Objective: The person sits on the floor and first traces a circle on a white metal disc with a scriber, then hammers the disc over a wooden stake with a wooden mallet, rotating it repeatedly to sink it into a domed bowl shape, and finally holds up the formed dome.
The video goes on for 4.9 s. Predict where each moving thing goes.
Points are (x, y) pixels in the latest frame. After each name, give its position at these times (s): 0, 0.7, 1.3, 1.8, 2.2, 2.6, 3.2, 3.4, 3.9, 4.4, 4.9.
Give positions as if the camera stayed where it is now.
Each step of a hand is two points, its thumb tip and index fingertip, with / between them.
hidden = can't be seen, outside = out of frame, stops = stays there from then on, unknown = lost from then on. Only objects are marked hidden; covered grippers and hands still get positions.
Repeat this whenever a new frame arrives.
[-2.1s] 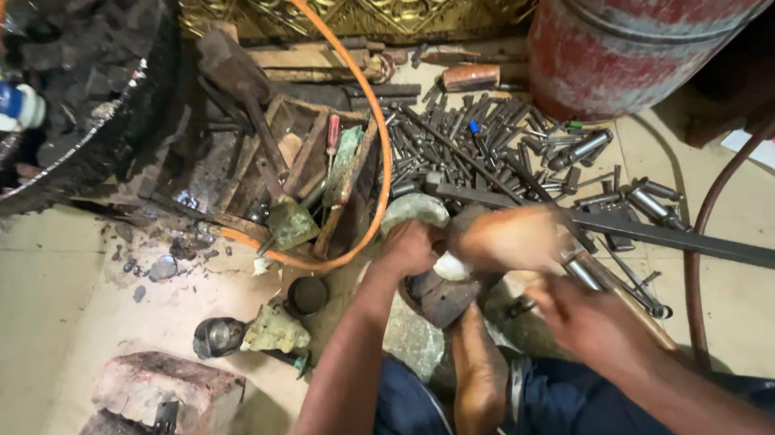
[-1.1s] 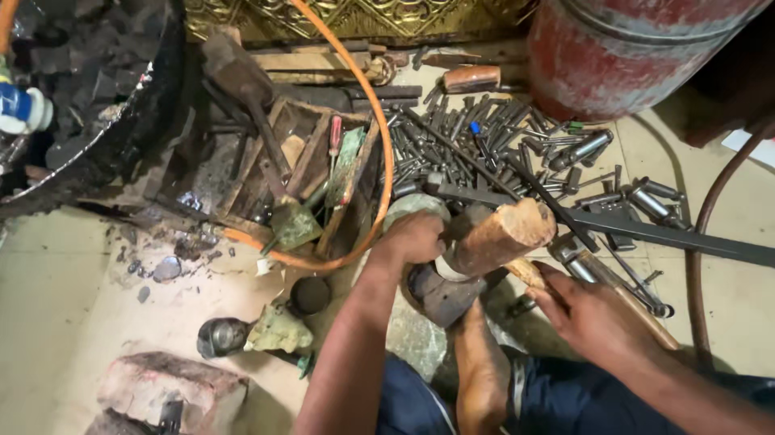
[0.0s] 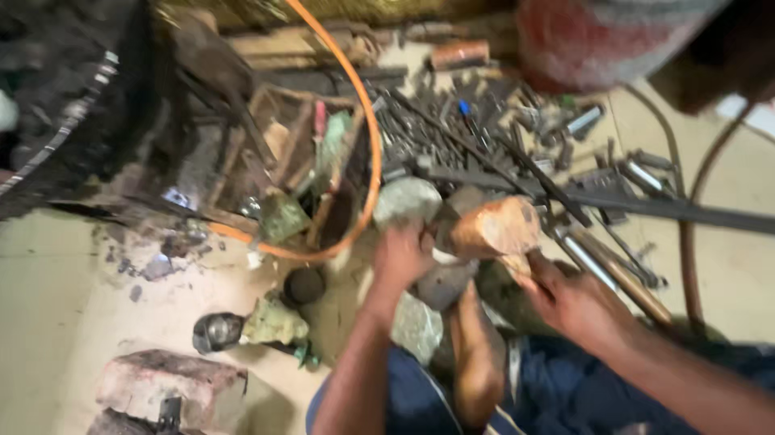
wooden mallet: (494, 233) (532, 221) (515, 225) (487, 230) (498, 212) (525, 214) (543, 203) (484, 221) (526, 217) (505, 213) (502, 224)
left hand: (427, 240)/(420, 225) (432, 231)/(427, 226) (425, 242)/(421, 238) (420, 235)/(419, 227) (426, 233)/(416, 231) (429, 241)/(422, 243) (428, 231)/(423, 222) (424, 238)/(416, 233) (427, 241)/(415, 240) (426, 228)/(421, 222) (428, 238)/(422, 237)
right hand: (525, 288)/(531, 256) (532, 274)/(540, 251) (527, 279)/(534, 261) (524, 287)/(534, 268) (523, 275)/(534, 255) (529, 276)/(544, 248) (545, 267)/(554, 241) (521, 282)/(531, 266) (534, 275)/(542, 251) (528, 274)/(534, 241) (524, 277)/(533, 252)

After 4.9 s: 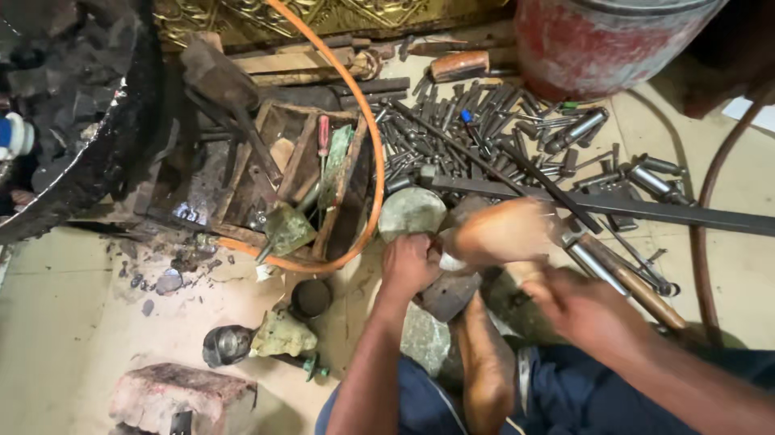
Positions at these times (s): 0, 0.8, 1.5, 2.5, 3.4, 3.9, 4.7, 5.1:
wooden mallet: (506, 237) (520, 209) (523, 212) (517, 411) outside stops
white metal disc: (451, 260) (447, 252) (450, 254) (444, 309) (627, 426) outside outside (604, 427)
left hand: (435, 251)/(429, 250) (436, 240)/(430, 236) (434, 246)/(428, 250) (441, 314)/(447, 320) (563, 429)/(587, 416) outside/(612, 432) outside outside
right hand: (531, 289)/(539, 264) (538, 280)/(549, 258) (533, 277)/(544, 272) (580, 393)/(567, 384) (653, 425)/(622, 398) outside/(636, 414) outside/(642, 434) outside/(633, 405)

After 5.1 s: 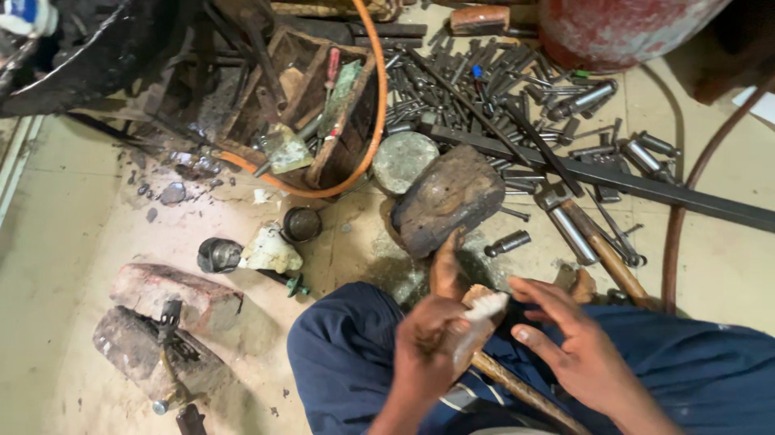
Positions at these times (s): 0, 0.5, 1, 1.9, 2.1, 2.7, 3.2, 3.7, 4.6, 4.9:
wooden mallet: (465, 350) (466, 338) (530, 172) (448, 110) (452, 116) (450, 143) (476, 130) (456, 133) (463, 145) (463, 142)
white metal disc: (486, 307) (429, 190) (428, 170) (426, 167) (426, 170) (428, 169) (430, 168) (430, 179) (434, 179) hidden
left hand: (459, 333)/(465, 316) (417, 201)/(427, 191) (415, 167)/(400, 157) (418, 177)/(414, 177) (407, 161)/(410, 165) (417, 172)/(413, 175) (414, 169)/(407, 162) (416, 164)/(409, 158) (416, 165)/(410, 162) (422, 167)/(414, 168)
right hand: (536, 347)/(530, 312) (517, 388)/(513, 372) (535, 235)/(547, 210) (470, 168)/(479, 130) (466, 173)/(478, 137) (474, 186)/(475, 153) (491, 175)/(495, 146) (486, 186)/(486, 159) (486, 194)/(483, 168) (485, 187)/(486, 152)

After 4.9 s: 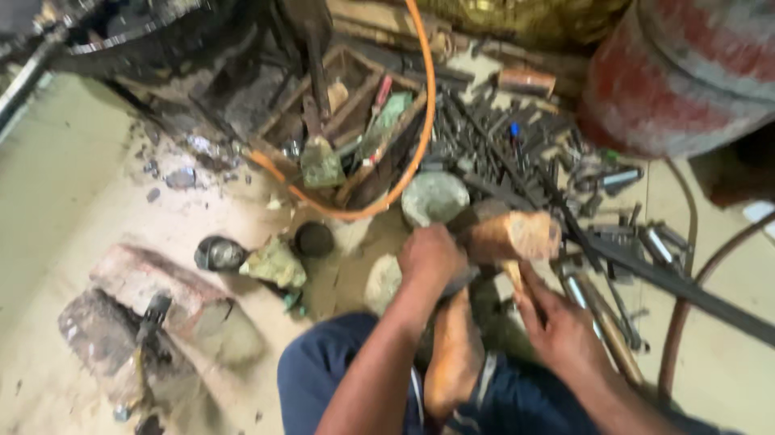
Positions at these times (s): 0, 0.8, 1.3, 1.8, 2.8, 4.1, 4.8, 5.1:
wooden mallet: (510, 240) (506, 234) (501, 235) (502, 236) (501, 232) (496, 235) (514, 221) (512, 217)
left hand: (452, 245)/(441, 241) (443, 242)/(438, 231) (453, 230)/(452, 218) (442, 227)/(440, 219) (447, 223)/(450, 218) (439, 249)/(432, 244) (441, 225)/(437, 217) (444, 229)/(439, 227)

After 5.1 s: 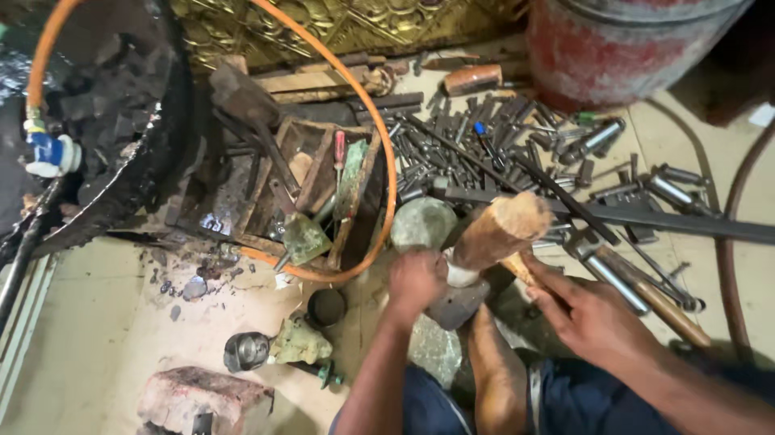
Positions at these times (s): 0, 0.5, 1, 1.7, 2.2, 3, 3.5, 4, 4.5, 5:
wooden mallet: (500, 234) (493, 256) (539, 230) (523, 237) (507, 231) (512, 233) (507, 228) (491, 250) stops
left hand: (444, 262)/(439, 261) (445, 279)/(434, 273) (443, 261)/(437, 263) (444, 267)/(440, 274) (440, 257)/(434, 257) (444, 271)/(439, 273) (444, 265)/(441, 261) (449, 279)/(441, 269) (448, 278)/(427, 268) (437, 257)/(429, 256)
right hand: (536, 302)/(529, 264) (528, 313)/(520, 283) (550, 300)/(553, 271) (537, 298)/(540, 274) (538, 298)/(534, 255) (536, 295)/(532, 263) (537, 299)/(531, 256) (541, 313)/(534, 282) (528, 299)/(519, 263) (534, 306)/(522, 266)

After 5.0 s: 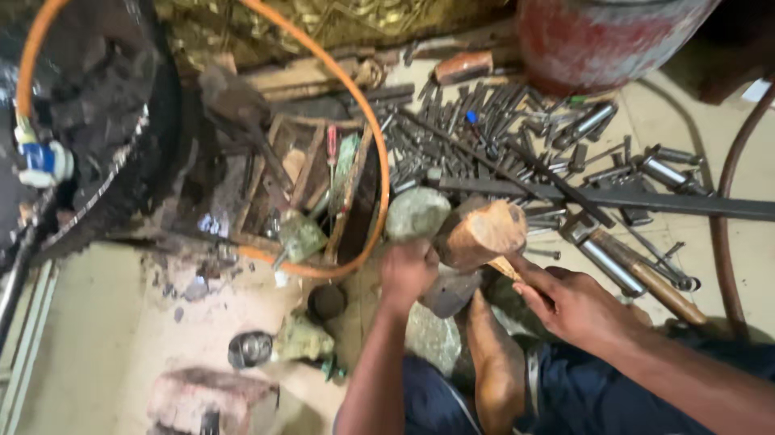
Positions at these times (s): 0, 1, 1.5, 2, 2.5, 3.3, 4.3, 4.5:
left hand: (433, 249)/(425, 248) (435, 248)/(428, 246) (434, 256)/(427, 258) (440, 262)/(427, 259) (433, 248)/(426, 244) (436, 250)/(424, 263) (435, 254)/(431, 261) (437, 260)/(433, 263)

